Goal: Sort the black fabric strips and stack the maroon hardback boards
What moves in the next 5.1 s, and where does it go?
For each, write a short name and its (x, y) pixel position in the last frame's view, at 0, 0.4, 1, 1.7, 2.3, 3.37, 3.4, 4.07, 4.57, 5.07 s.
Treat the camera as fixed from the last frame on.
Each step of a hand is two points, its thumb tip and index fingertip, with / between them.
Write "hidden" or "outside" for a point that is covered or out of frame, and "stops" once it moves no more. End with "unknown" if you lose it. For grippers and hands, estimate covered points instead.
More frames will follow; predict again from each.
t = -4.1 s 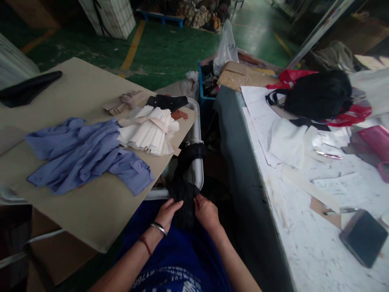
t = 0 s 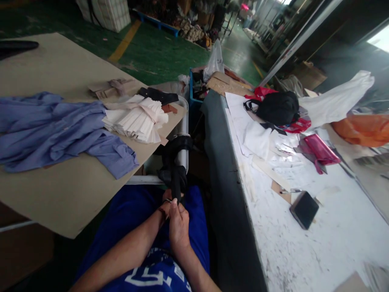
long black fabric strip: (174, 170) (178, 174) (171, 176) (170, 179) (168, 180) (167, 178) stops
right hand: (175, 199)/(171, 212) (196, 193)/(192, 206) (189, 188)/(189, 191) (187, 168)/(189, 166) (182, 171)/(182, 169) (173, 196)/(175, 202) (173, 195)/(176, 202) (172, 192)/(172, 196) (162, 194)/(165, 191) (169, 190)/(171, 185)

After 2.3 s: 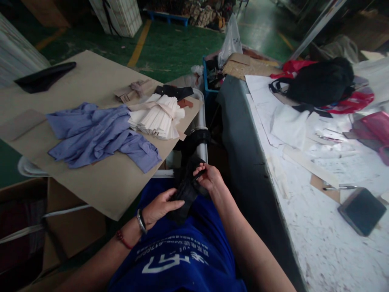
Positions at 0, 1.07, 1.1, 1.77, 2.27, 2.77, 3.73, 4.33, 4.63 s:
left hand: (186, 202)/(184, 196) (191, 208)/(189, 207) (192, 208)/(189, 208) (190, 209)/(190, 202) (192, 207)/(193, 208) (196, 208)/(196, 204) (182, 205)/(184, 200) (185, 203)/(185, 202) (186, 205)/(184, 209)
right hand: (202, 165)/(202, 163) (195, 190)/(197, 196) (196, 189)/(198, 195) (194, 186)/(194, 190) (185, 187)/(187, 184) (191, 184)/(192, 179) (216, 180)/(210, 189) (201, 194)/(206, 182) (191, 199)/(190, 205)

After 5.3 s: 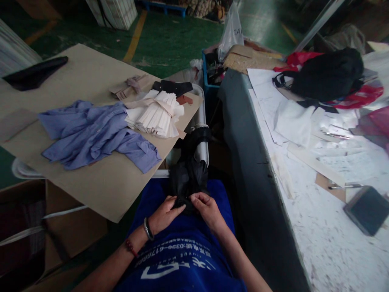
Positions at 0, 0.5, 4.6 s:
left hand: (185, 205)/(187, 206) (189, 215)/(187, 216) (203, 183)/(205, 187)
right hand: (191, 198)/(191, 203) (190, 206)/(189, 209) (209, 191)/(206, 193)

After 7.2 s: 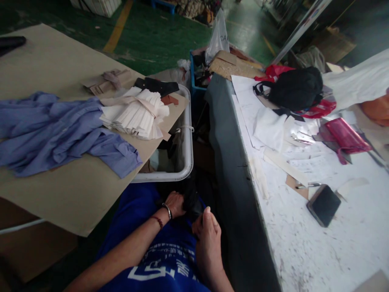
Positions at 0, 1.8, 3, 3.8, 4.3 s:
long black fabric strip: (191, 201) (187, 201) (194, 202) (190, 200) (197, 195)
left hand: (190, 207)/(187, 204) (195, 207)/(191, 213) (193, 210)/(187, 214) unknown
right hand: (210, 208)/(203, 227) (204, 176)/(200, 178) (198, 213)/(194, 212) (185, 217)/(185, 220) (197, 220)/(197, 206)

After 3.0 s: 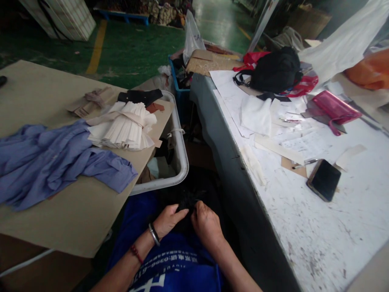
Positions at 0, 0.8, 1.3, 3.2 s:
long black fabric strip: (192, 203) (189, 202) (194, 195) (140, 195)
right hand: (198, 213)/(194, 213) (186, 219)/(186, 223) (196, 220)/(194, 207) (206, 180)/(217, 195)

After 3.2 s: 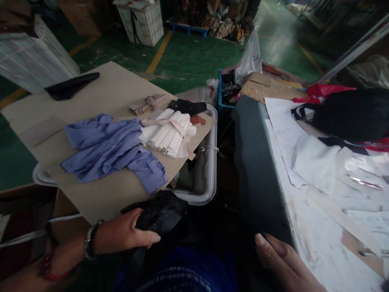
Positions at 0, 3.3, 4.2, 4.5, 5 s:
long black fabric strip: (179, 223) (223, 231) (214, 210) (228, 207) (225, 209)
left hand: (159, 235)/(152, 242) (210, 205)/(215, 206) (211, 202)/(206, 201) (220, 210)/(227, 195) (214, 207)/(221, 193)
right hand: (255, 241)/(261, 261) outside/(264, 288) (226, 204)/(223, 198) (240, 218)/(235, 222) (252, 204)/(250, 207)

